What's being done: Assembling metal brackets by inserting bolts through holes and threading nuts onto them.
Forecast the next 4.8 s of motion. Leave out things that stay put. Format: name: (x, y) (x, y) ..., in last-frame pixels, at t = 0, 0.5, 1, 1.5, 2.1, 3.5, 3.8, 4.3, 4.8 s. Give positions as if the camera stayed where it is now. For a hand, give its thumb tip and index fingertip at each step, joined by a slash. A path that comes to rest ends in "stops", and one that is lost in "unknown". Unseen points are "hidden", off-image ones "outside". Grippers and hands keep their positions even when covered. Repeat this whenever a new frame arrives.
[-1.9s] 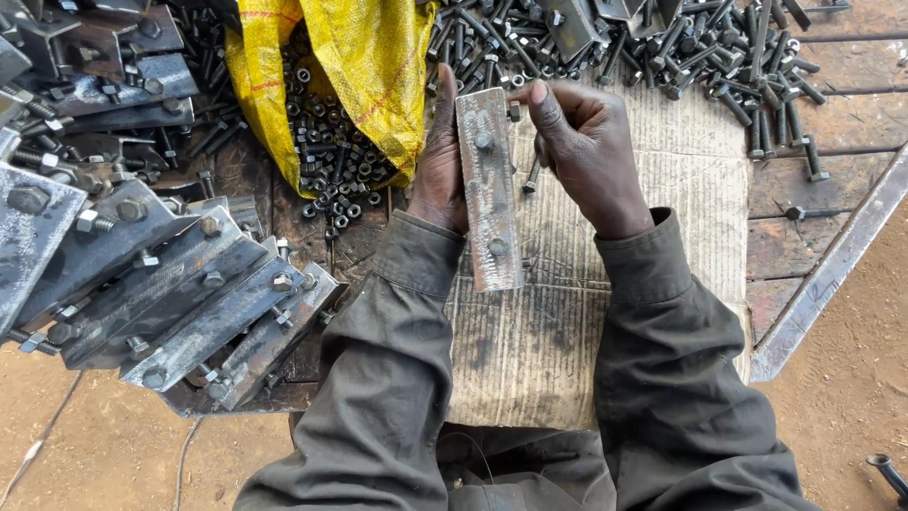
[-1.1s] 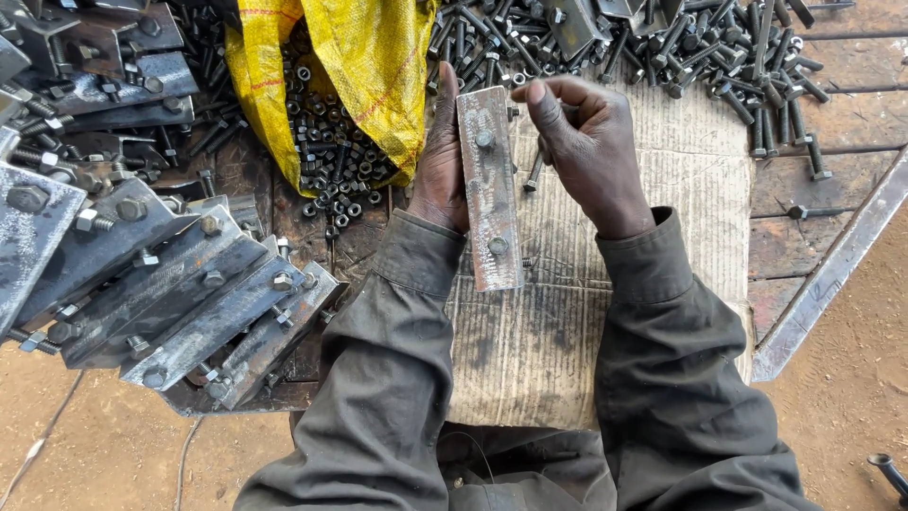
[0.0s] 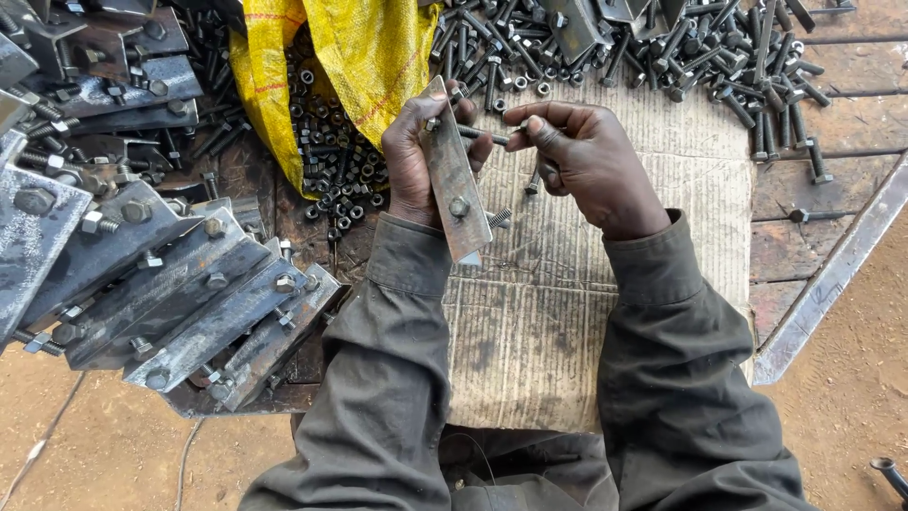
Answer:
rusty steel angle bracket with bolts: (454, 170) (461, 175) (462, 179) (450, 180) (450, 178) (529, 108) (500, 80) (421, 98) (412, 101)
small hex nut: (524, 126) (512, 130) (510, 130) (508, 131) (501, 126) hidden hidden (405, 27) (394, 30)
small hex nut: hidden hidden hidden hidden hidden hidden (572, 130) (533, 141) (490, 152)
left hand: (442, 99)/(453, 89) (445, 86)/(458, 85) (457, 105)/(467, 73) (436, 99)/(444, 95) (434, 96)/(448, 80) (502, 112)/(507, 120) (470, 102)/(483, 97) (403, 96)/(441, 97) (404, 97)/(439, 102)
right hand: (528, 120)/(509, 118) (512, 123)/(520, 130) (517, 112)/(517, 125) (533, 97)/(506, 141) (525, 103)/(514, 148) (546, 101)/(531, 113) (572, 101)/(560, 84) (519, 124)/(492, 124) (483, 161)/(486, 148)

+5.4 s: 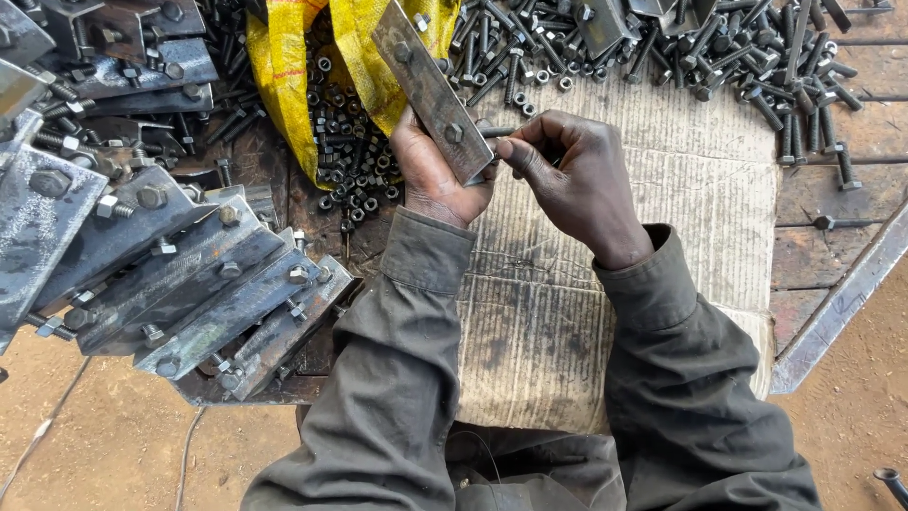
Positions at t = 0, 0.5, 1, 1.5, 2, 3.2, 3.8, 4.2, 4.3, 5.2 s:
rusty steel angle bracket with bolts: (431, 92) (418, 96) (421, 93) (422, 97) (424, 95) (462, 92) (466, 105) stops
small hex nut: (506, 146) (501, 145) (501, 147) (497, 152) (498, 154) hidden (522, 158) stops
left hand: (426, 92)/(455, 96) (410, 93)/(447, 109) (415, 93)/(448, 109) (412, 92)/(445, 97) (415, 93)/(445, 88) (505, 97)/(499, 110) (501, 117)/(503, 92) (496, 126)/(508, 95) stops
right hand: (494, 147)/(507, 160) (513, 131)/(517, 161) (514, 123)/(509, 150) (508, 129)/(509, 163) (510, 128)/(503, 160) (508, 145)/(505, 142) (546, 130)/(537, 101) (543, 134)/(531, 98) (544, 127)/(532, 98) (563, 102)/(571, 103)

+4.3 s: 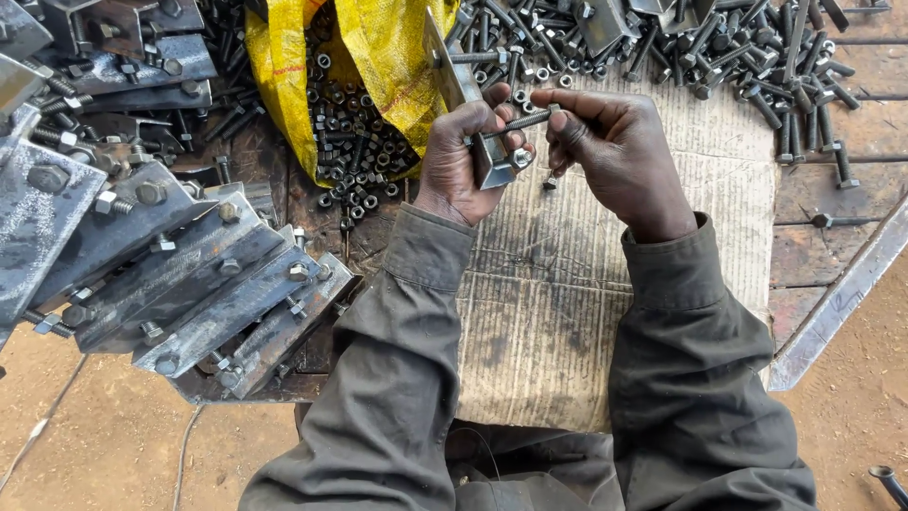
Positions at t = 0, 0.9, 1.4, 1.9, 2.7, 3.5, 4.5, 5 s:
blue-grey steel angle bracket with bolts: (600, 21) (600, 21) (600, 21) (600, 21) (600, 21) (600, 21) (606, 1) (532, 23)
left hand: (494, 123)/(507, 90) (491, 122)/(504, 89) (503, 128)/(516, 96) (498, 128)/(510, 94) (343, 2)/outside (445, 2)/outside (551, 94)/(553, 95) (458, 38)/(465, 30)
right hand: (544, 123)/(531, 94) (563, 99)/(571, 100) (564, 103)/(575, 73) (559, 104)/(567, 82) (556, 93)/(554, 110) (545, 109)/(553, 97) (622, 16)/(627, 25) (600, 79)/(585, 57)

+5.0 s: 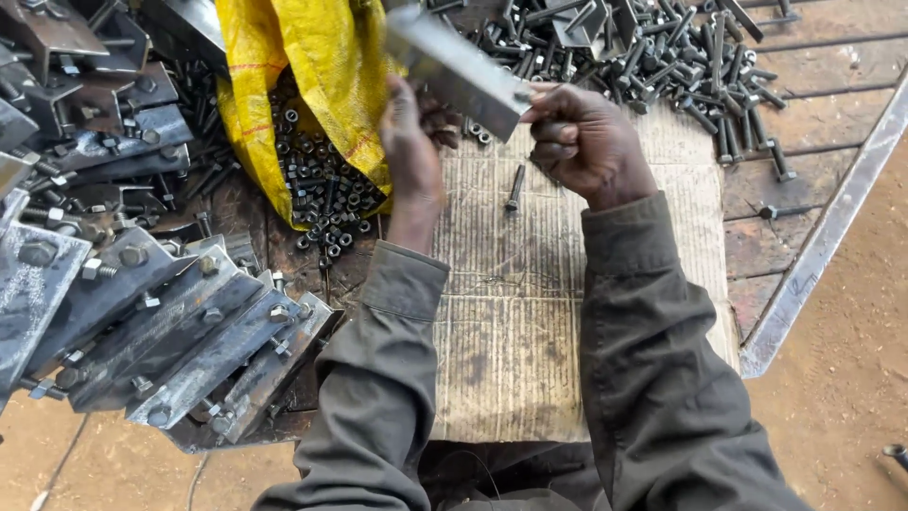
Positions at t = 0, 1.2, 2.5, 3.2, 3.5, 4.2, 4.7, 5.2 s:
blue-grey steel angle bracket with bolts: (457, 71) (448, 148) stops
small hex nut: hidden hidden hidden hidden hidden (548, 156) (549, 164) (498, 113)
left hand: (402, 86)/(412, 77) (417, 92)/(434, 84) (415, 91)/(453, 95) (417, 92)/(456, 93) (411, 87)/(452, 96) (406, 82)/(464, 92) (402, 83)/(455, 97) (404, 84)/(458, 103)
right hand: (534, 108)/(520, 89) (569, 113)/(555, 77) (571, 103)/(574, 87) (535, 127)/(525, 121) (552, 123)/(545, 115) (558, 167)/(545, 151) (548, 166)/(559, 145) (497, 124)/(504, 115)

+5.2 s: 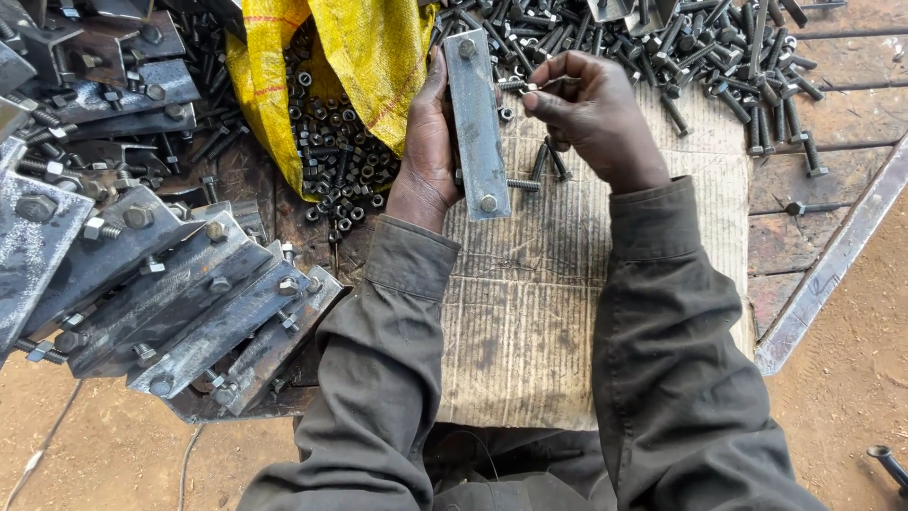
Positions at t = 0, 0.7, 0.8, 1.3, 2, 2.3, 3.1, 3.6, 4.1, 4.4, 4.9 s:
blue-grey steel angle bracket with bolts: (477, 125) (477, 125) (479, 127) (456, 119) (464, 119) (469, 118) (502, 106) (452, 83) (427, 78) stops
small hex nut: (531, 88) (519, 81) (517, 80) (509, 75) (513, 78) hidden hidden hidden hidden hidden hidden
left hand: (433, 50)/(488, 75) (434, 44)/(488, 84) (438, 45)/(493, 87) (410, 57)/(461, 57) (418, 51)/(473, 63) (421, 50)/(479, 65) (473, 79)/(499, 78) (422, 53)/(449, 37) (390, 48)/(418, 35) (378, 49)/(411, 28) (381, 50)/(419, 39)
right hand: (528, 100)/(537, 91) (523, 64)/(530, 103) (525, 61)/(538, 113) (542, 53)/(524, 84) (528, 60)/(525, 94) (531, 57)/(524, 93) (601, 75)/(590, 45) (529, 98)/(522, 92) (497, 115)/(531, 110) (491, 117)/(506, 86) (492, 114)/(497, 111)

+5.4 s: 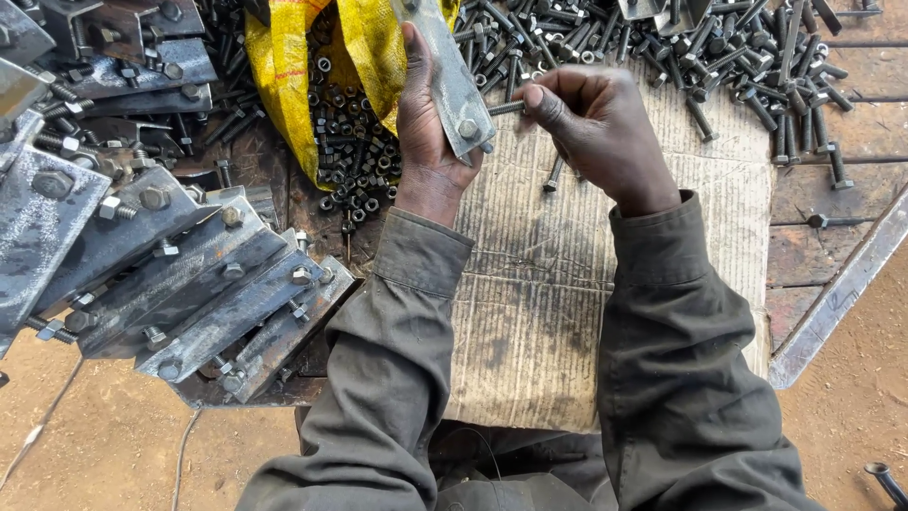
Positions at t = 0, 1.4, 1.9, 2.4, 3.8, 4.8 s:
blue-grey steel angle bracket with bolts: (447, 68) (471, 71) (495, 108) (510, 119) (529, 124) (527, 120)
small hex nut: hidden hidden (536, 159) (505, 153) (498, 171) (487, 164)
small hex nut: (526, 104) hidden (554, 68) (530, 60) (550, 75) (537, 66)
left hand: (403, 38)/(446, 31) (455, 43)/(456, 26) (511, 88)/(474, 42) (517, 100)/(492, 35) (537, 127)/(535, 34) (536, 120)/(536, 45)
right hand: (529, 86)/(520, 100) (524, 91)/(516, 109) (602, 68)/(603, 47) (610, 33)/(572, 49) (590, 31)/(600, 80) (587, 49)/(589, 25)

